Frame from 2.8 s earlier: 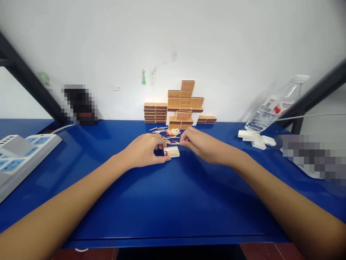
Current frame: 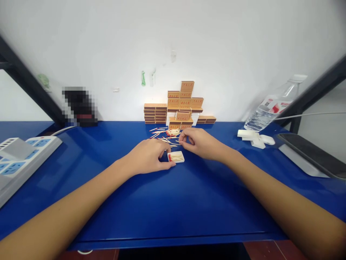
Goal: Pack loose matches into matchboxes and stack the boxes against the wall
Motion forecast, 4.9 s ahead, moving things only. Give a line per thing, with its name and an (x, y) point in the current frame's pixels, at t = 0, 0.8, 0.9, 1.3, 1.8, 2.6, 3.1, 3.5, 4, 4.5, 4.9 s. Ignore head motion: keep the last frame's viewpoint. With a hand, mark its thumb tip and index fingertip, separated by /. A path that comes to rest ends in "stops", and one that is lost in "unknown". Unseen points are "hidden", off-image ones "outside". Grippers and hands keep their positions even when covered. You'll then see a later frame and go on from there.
white matchbox tray with matches: (176, 157) (178, 158) (177, 158) (175, 155) (170, 143) (160, 133) stops
red-tipped match: (178, 141) (180, 139) (180, 138) (179, 142) (172, 138) hidden hidden hidden hidden hidden hidden
small bunch of red-tipped matches: hidden hidden hidden hidden hidden (167, 149) (164, 150) (167, 149) (175, 150) stops
left hand: (174, 164)/(167, 159) (175, 166)/(168, 159) (175, 165)/(167, 160) (173, 162)/(166, 156) (169, 149)/(163, 145) (160, 139)/(153, 136) stops
right hand: (181, 143)/(181, 145) (181, 140)/(180, 140) (182, 139)/(176, 135) (177, 135)/(178, 137) (174, 138)/(173, 139) (174, 145)/(176, 147) (168, 146)/(170, 149) (172, 146)/(174, 150) (181, 147)/(183, 151) (178, 147)/(180, 151) (178, 146)/(182, 151)

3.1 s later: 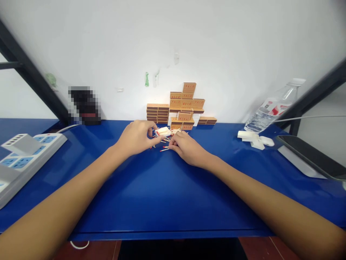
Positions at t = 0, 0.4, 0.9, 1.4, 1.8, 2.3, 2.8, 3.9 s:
white matchbox tray with matches: (163, 132) (163, 131) (163, 132) (164, 133) (164, 132) (164, 133) (164, 134) (178, 155)
small bunch of red-tipped matches: (166, 149) (169, 147) (176, 149) (175, 147) (177, 147) (172, 149) (175, 147) hidden
left hand: (163, 137)/(156, 135) (163, 137)/(156, 135) (162, 138)/(156, 134) (163, 138)/(156, 134) (163, 138)/(157, 135) (163, 139)/(156, 135) (164, 140)/(157, 137) (176, 162)/(172, 156)
right hand: (170, 145)/(172, 148) (174, 144)/(176, 148) (183, 146)/(184, 150) (179, 146)/(181, 150) (180, 145)/(183, 149) (175, 149)/(176, 149) (178, 145)/(181, 149) (187, 134)/(187, 135)

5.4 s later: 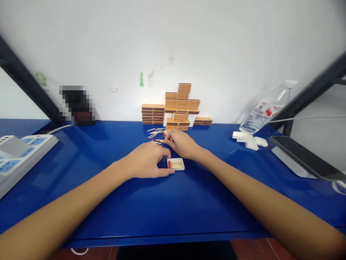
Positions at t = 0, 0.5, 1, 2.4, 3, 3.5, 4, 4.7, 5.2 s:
white matchbox tray with matches: (176, 164) (169, 152) (170, 153) (170, 154) (171, 155) (172, 157) (166, 150) (170, 154) (165, 147)
red-tipped match: (161, 141) (171, 144) (168, 146) hidden hidden hidden hidden hidden hidden
red-tipped match: hidden hidden hidden (165, 139) (168, 140) (164, 140) (168, 145) hidden hidden
left hand: (173, 172)/(166, 165) (167, 159)/(162, 154) (167, 160)/(162, 154) (168, 161)/(163, 156) (169, 161)/(163, 156) (169, 164)/(164, 159) (165, 156)/(160, 151) (168, 161)/(163, 156) (163, 153)/(158, 149)
right hand: (165, 141)/(167, 143) (176, 143)/(178, 147) (172, 145)/(176, 149) (173, 142)/(175, 145) (175, 139)/(180, 143) (169, 140)/(170, 140) (172, 142)/(174, 145) (172, 139)/(173, 141) (172, 144)/(175, 147)

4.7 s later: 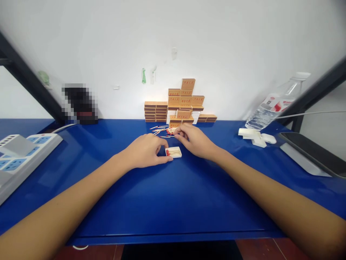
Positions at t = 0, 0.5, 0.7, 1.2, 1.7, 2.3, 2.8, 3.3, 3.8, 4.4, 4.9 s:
white matchbox tray with matches: (174, 152) (168, 145) (178, 156) (168, 145) (156, 129) (165, 139) (149, 126) (157, 130) (173, 151) (176, 153) (176, 154)
red-tipped match: hidden hidden hidden hidden (159, 140) (165, 133) hidden hidden hidden hidden hidden
few red-tipped matches: hidden hidden hidden hidden hidden hidden (151, 144) (171, 148) (184, 147) (187, 146) (188, 147)
left hand: (172, 159)/(166, 154) (167, 151)/(161, 147) (176, 164)/(171, 158) (167, 151)/(161, 148) (155, 136)/(150, 133) (163, 145)/(158, 141) (148, 132)/(142, 129) (155, 137)/(150, 133) (171, 157)/(166, 152) (172, 160)/(167, 154) (173, 160)/(167, 156)
right hand: (176, 137)/(176, 139) (176, 142)/(179, 145) (175, 137)/(176, 139) (175, 139)/(177, 142) (163, 142)/(163, 140) (173, 132)/(173, 135) (156, 145)/(153, 140) (174, 146)/(176, 150) (190, 147)/(190, 150) (190, 146)/(192, 148) (182, 150)/(181, 152)

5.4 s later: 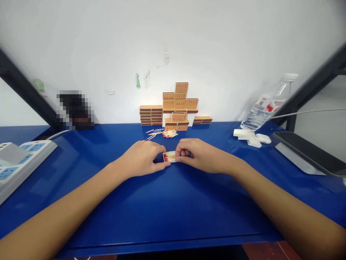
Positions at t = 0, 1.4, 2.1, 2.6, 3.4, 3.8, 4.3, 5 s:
white matchbox tray with matches: (171, 157) (169, 153) (170, 155) (169, 156) (170, 155) (170, 152) (167, 151) (169, 154)
few red-tipped matches: hidden (182, 150) (190, 150) (183, 150) (171, 151) (170, 150) (169, 150) hidden
left hand: (168, 163)/(163, 158) (165, 159)/(161, 153) (167, 162)/(160, 157) (167, 162)/(160, 158) (168, 162)/(162, 156) stops
right hand: (179, 157)/(179, 159) (184, 149)/(185, 148) (188, 146)/(187, 148) (185, 150)/(188, 152) (170, 144)/(173, 145) (170, 147)/(173, 149) (173, 149)/(175, 152) (175, 150)/(175, 153)

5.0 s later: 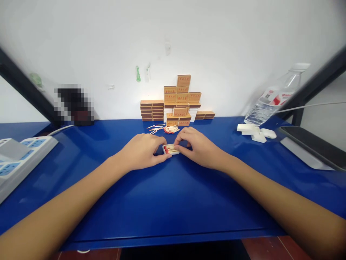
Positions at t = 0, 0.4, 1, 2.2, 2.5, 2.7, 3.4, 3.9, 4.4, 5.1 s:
white matchbox tray with matches: (171, 149) (173, 150) (147, 123) (159, 133) (162, 138) (163, 141) (166, 145) stops
pinch of red-tipped matches: hidden hidden hidden (173, 133) (174, 136) (176, 137) (166, 142) (169, 142) (166, 142) (166, 142)
left hand: (170, 155)/(163, 149) (170, 156)/(164, 151) (146, 129)/(141, 126) (159, 140)/(153, 135) (162, 144)/(155, 140) (163, 146)/(157, 142) (166, 150)/(160, 147) stops
right hand: (177, 146)/(177, 148) (175, 147)/(176, 150) (151, 146)/(155, 149) (176, 133)/(177, 133) (178, 137)/(181, 140) (178, 136)/(183, 140) (170, 141)/(172, 143) (174, 142)/(180, 143) (172, 141)/(174, 144) (172, 141)/(173, 143)

